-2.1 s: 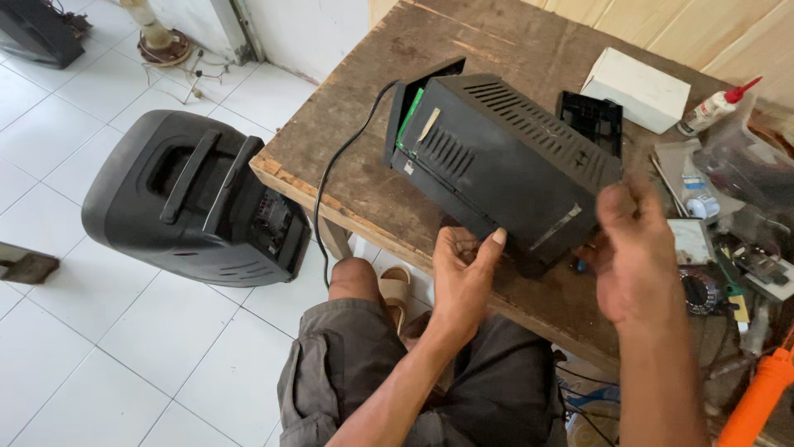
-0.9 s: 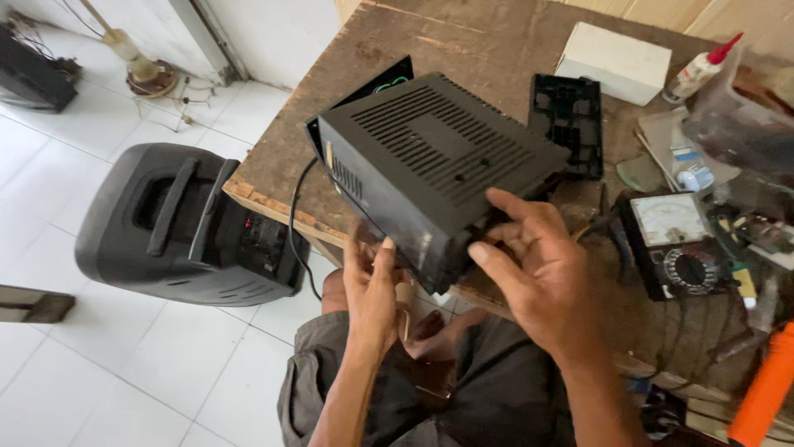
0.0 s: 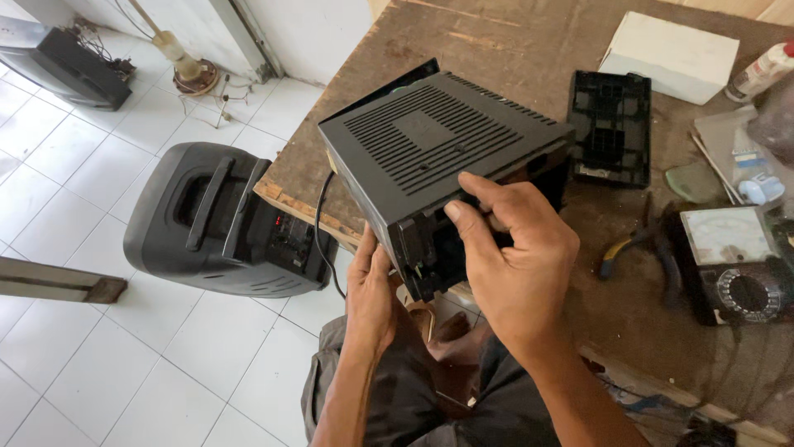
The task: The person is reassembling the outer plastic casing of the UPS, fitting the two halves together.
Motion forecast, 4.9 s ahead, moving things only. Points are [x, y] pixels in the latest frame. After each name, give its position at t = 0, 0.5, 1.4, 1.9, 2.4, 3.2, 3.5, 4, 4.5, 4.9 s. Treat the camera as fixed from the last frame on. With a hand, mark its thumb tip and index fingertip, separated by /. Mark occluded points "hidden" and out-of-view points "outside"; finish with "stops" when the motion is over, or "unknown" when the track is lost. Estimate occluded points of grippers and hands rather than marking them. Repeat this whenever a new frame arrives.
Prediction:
black vented UPS cover: [440, 161] [443, 168] [431, 139] [430, 138] [431, 140] [454, 192] [496, 131] [548, 127] [538, 136] [538, 136]
UPS base chassis with transformer and wiring: [428, 217] [431, 218] [444, 195] [440, 194] [442, 201] [429, 216] [396, 219] [428, 194] [428, 199] [424, 193]
left hand: [389, 247]/[383, 219] [391, 259]/[365, 221] [378, 238]/[359, 204] [381, 229]/[367, 200] [383, 227]/[371, 210] [412, 281]/[388, 250] [415, 276]/[391, 240] [365, 238]/[332, 210] [360, 195]/[327, 166] [367, 198]/[335, 162]
right hand: [458, 209]/[464, 187] [477, 244]/[506, 215] [427, 227]/[411, 209] [414, 221]/[404, 194] [417, 227]/[411, 199] [492, 254]/[491, 229] [560, 219]/[571, 177] [618, 165]/[621, 136] [606, 266]/[601, 266] [430, 313]/[431, 307]

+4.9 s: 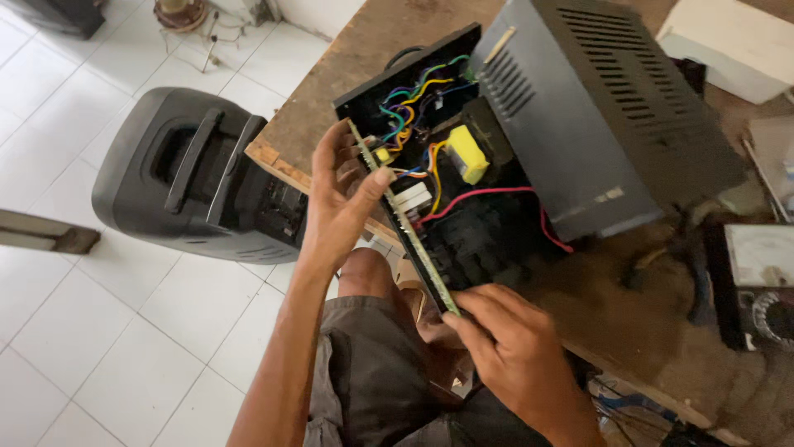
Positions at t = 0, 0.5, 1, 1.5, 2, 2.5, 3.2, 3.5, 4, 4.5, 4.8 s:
green circuit board: [403, 217] [417, 218] [408, 223] [410, 232] [414, 236] [403, 241] [407, 240] [406, 242] [402, 245] [408, 236] [417, 241]
left hand: [385, 180]/[348, 130] [397, 181]/[354, 125] [399, 188]/[351, 130] [390, 179]/[349, 135] [392, 186]/[351, 142] [395, 191]/[354, 141] [395, 195]/[357, 147] [392, 197]/[356, 152] [435, 249]/[365, 179] [419, 257]/[368, 203] [404, 259]/[358, 210]
right hand: [450, 323]/[451, 315] [480, 314]/[475, 299] [465, 325]/[458, 305] [474, 340]/[465, 322] [474, 331]/[472, 321] [476, 380]/[499, 342] [472, 346]/[498, 307] [508, 352]/[500, 325] [493, 343]/[486, 325] [558, 337]/[567, 314] [742, 266]/[667, 247]

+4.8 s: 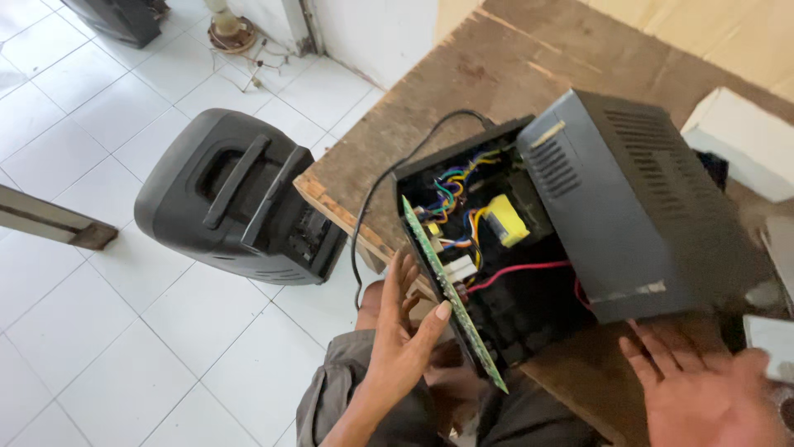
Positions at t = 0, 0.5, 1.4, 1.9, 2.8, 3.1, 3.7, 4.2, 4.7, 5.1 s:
black vented UPS cover: [639, 205] [634, 206] [635, 221] stops
left hand: [444, 314]/[402, 260] [385, 245]/[372, 204] [403, 219]/[412, 194] [405, 220]/[415, 198] [385, 228]/[412, 210] [395, 219]/[409, 198] [393, 211]/[408, 202] [395, 208]/[419, 200] [405, 219]/[419, 202] [413, 226]/[410, 203]
right hand: [760, 365]/[686, 334] [739, 312]/[694, 282] [498, 384]/[504, 369] [497, 382]/[500, 368] [499, 382]/[503, 366] [498, 384]/[500, 364] [501, 385]/[503, 367] [502, 382]/[504, 362] [494, 382]/[500, 360] [492, 383]/[497, 358]

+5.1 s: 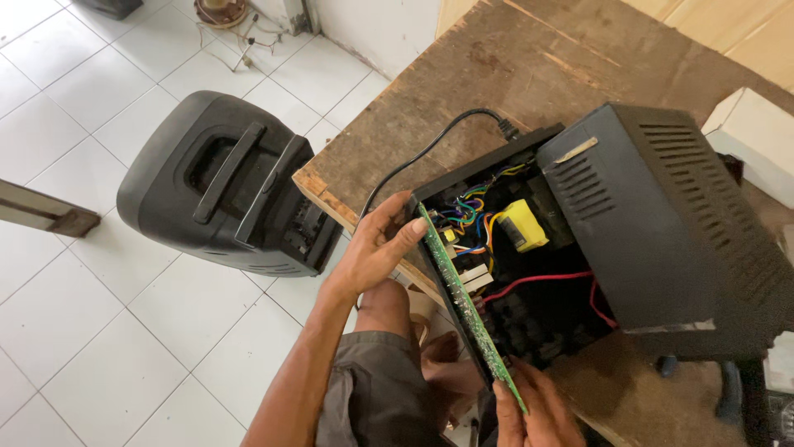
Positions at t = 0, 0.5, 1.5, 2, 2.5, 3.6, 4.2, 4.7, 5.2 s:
black vented UPS cover: [664, 230] [664, 230] [697, 253] [588, 272] [571, 268] [561, 268] [563, 273] [563, 278] [581, 280]
UPS base chassis with transformer and wiring: [515, 255] [514, 256] [516, 263] [487, 308] [477, 313] [514, 296] [529, 294] [531, 282] [521, 268]
left hand: [423, 230]/[418, 202] [415, 214]/[428, 213] [418, 202]/[435, 185] [422, 200]/[446, 186] [417, 205]/[440, 189] [410, 193]/[445, 188] [423, 200]/[447, 193] [449, 198]/[472, 173] [456, 202]/[476, 173]
right hand: [503, 396]/[509, 369] [755, 404]/[682, 357] [722, 424]/[717, 411] [600, 417]/[647, 422] outside/[628, 425] [568, 416]/[578, 403] [584, 387]/[604, 358] [576, 418]/[596, 383] [694, 401]/[745, 381]

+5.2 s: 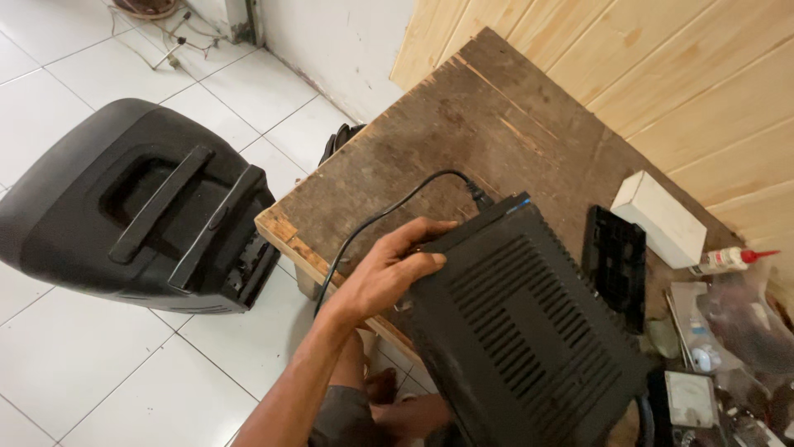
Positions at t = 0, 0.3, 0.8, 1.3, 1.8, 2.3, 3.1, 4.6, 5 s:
black vented UPS cover: [527, 329] [523, 328] [523, 318] [526, 322] [533, 330] [533, 338] [529, 346] [533, 348] [547, 355]
UPS base chassis with transformer and wiring: [502, 335] hidden hidden hidden hidden hidden [514, 354] [527, 363] [517, 355]
left hand: [443, 266]/[458, 237] [430, 244]/[459, 240] [431, 264]/[454, 239] [427, 266]/[452, 242] [433, 273]/[452, 241] [436, 279]/[449, 244] [444, 300]/[412, 247] [505, 403]/[477, 357] [498, 406]/[459, 346]
right hand: [610, 434]/[643, 412] [454, 400]/[479, 321] [431, 346]/[433, 281] [430, 346]/[433, 279] [430, 346]/[436, 279] [429, 346]/[443, 289] outside outside [502, 387]/[494, 327]

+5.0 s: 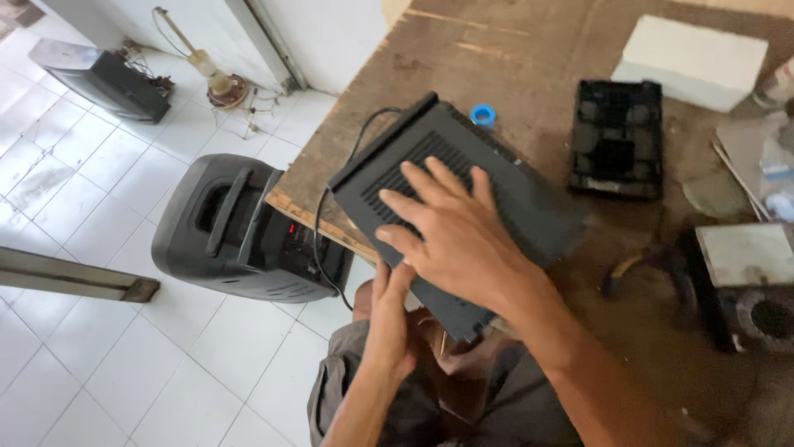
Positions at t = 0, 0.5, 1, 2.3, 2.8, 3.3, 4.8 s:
black vented UPS cover: [459, 217] [454, 219] [448, 221] [445, 200] [447, 207] [450, 225] [427, 213]
UPS base chassis with transformer and wiring: [447, 230] [439, 240] [440, 247] [437, 228] [432, 221] [440, 235] [425, 224]
left hand: [419, 269]/[402, 238] [421, 285]/[391, 245] [407, 274]/[366, 238] [339, 208]/[354, 186] [353, 198]/[350, 179] [342, 189]/[352, 179] [497, 137]/[466, 126]
right hand: [385, 240]/[387, 201] [370, 247]/[342, 195] [343, 220]/[336, 198] [342, 197]/[334, 173] [367, 177]/[349, 160] [410, 132]/[418, 128] [518, 242]/[509, 209]

